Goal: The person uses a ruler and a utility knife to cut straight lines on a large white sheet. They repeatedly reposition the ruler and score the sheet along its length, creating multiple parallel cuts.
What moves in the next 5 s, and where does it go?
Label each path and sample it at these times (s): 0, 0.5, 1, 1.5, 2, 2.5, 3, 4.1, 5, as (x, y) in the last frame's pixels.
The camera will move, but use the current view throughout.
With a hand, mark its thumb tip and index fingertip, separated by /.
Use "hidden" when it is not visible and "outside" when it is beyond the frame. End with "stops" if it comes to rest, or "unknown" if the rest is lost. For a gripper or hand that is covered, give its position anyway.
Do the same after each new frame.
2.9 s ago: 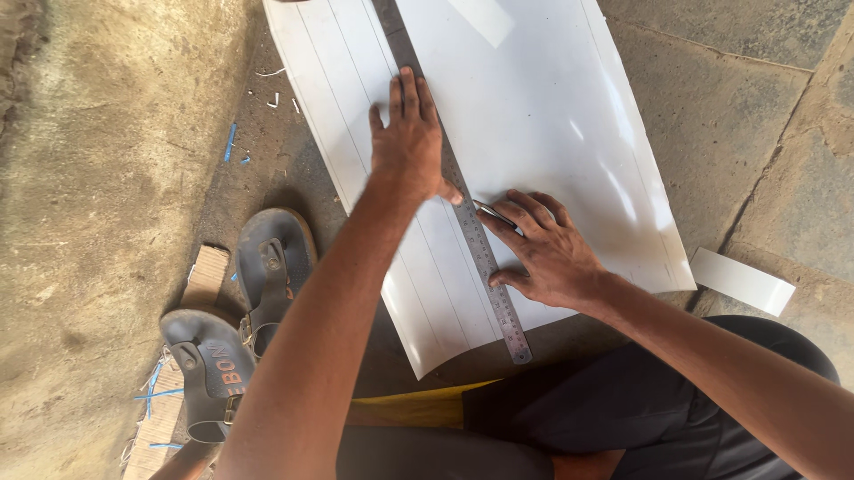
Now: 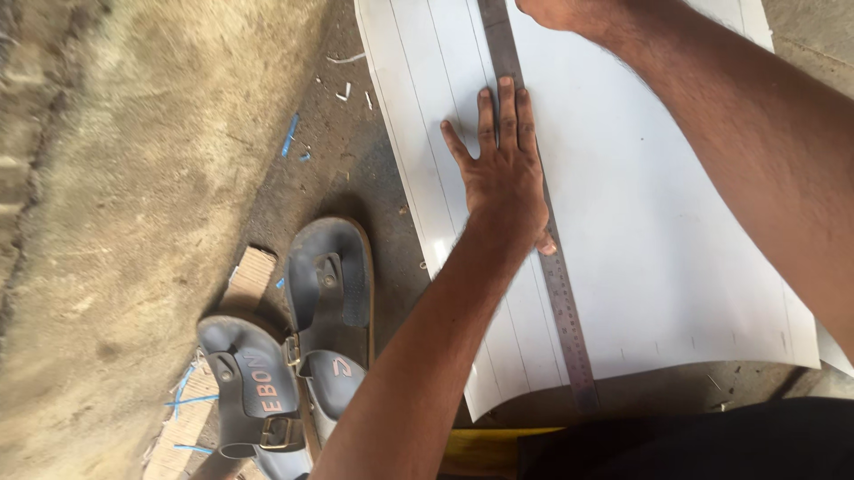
slim metal utility knife: hidden (534, 38) (539, 73) (539, 77) (545, 84) (553, 135) (576, 240) (611, 377) (570, 167)
left hand: (548, 252)/(517, 96) (546, 254)/(517, 95) (546, 254)/(518, 94) (547, 254)/(518, 94) (547, 255)/(518, 94) (544, 259)/(520, 96) (546, 255)/(517, 96) (543, 253)/(510, 128) (541, 257)/(516, 104)

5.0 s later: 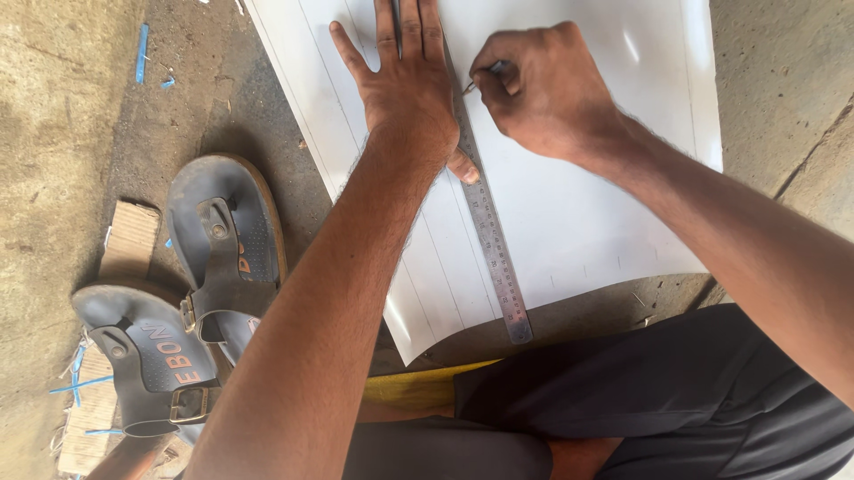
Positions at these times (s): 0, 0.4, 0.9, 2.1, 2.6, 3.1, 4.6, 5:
long steel ruler: (448, 93) (445, 91) (445, 89) (448, 92) (438, 81) (440, 80) (407, 126) (407, 126)
slim metal utility knife: (486, 76) (519, 218) (497, 117) hidden hidden hidden (614, 206) (604, 216)
large white sheet: (496, 104) (496, 104) (496, 104) (496, 104) (496, 104) (496, 104) (511, 115) (500, 115)
left hand: (465, 184)/(421, 2) (467, 176)/outside (463, 180)/outside (466, 181)/outside (469, 181)/outside (470, 182)/outside (368, 224)/(345, 176) (374, 201)/(346, 145)
right hand: (491, 73)/(483, 81) (517, 220)/(513, 229) (503, 109)/(490, 119) unknown

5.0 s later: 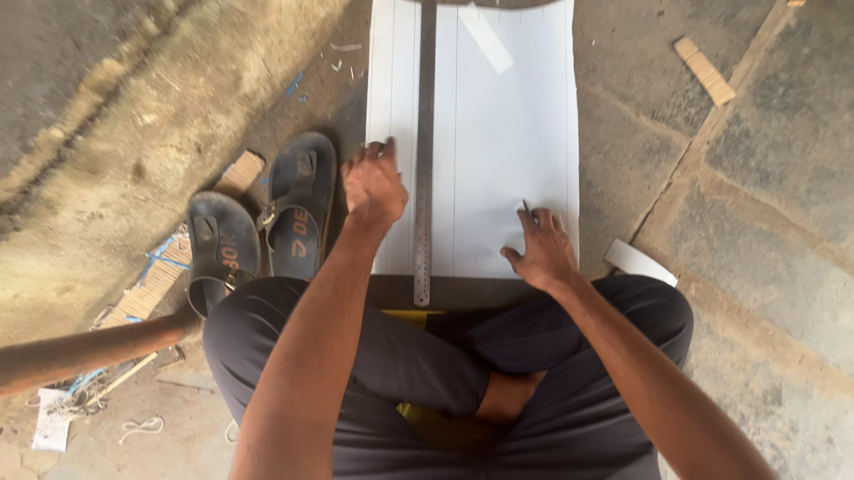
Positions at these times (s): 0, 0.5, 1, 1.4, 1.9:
long steel ruler: (424, 137) (427, 142) (450, 138) (458, 131) (460, 132)
slim metal utility knife: (530, 213) (534, 206) (533, 203) (529, 200) (538, 193)
left hand: (395, 179)/(387, 144) (424, 226)/(424, 173) (444, 226)/(448, 172) (457, 219)/(457, 164) (478, 193)/(469, 143)
right hand: (504, 254)/(524, 212) (506, 253)/(532, 206) (505, 252)/(529, 203) (503, 246)/(523, 195) (507, 230)/(533, 191)

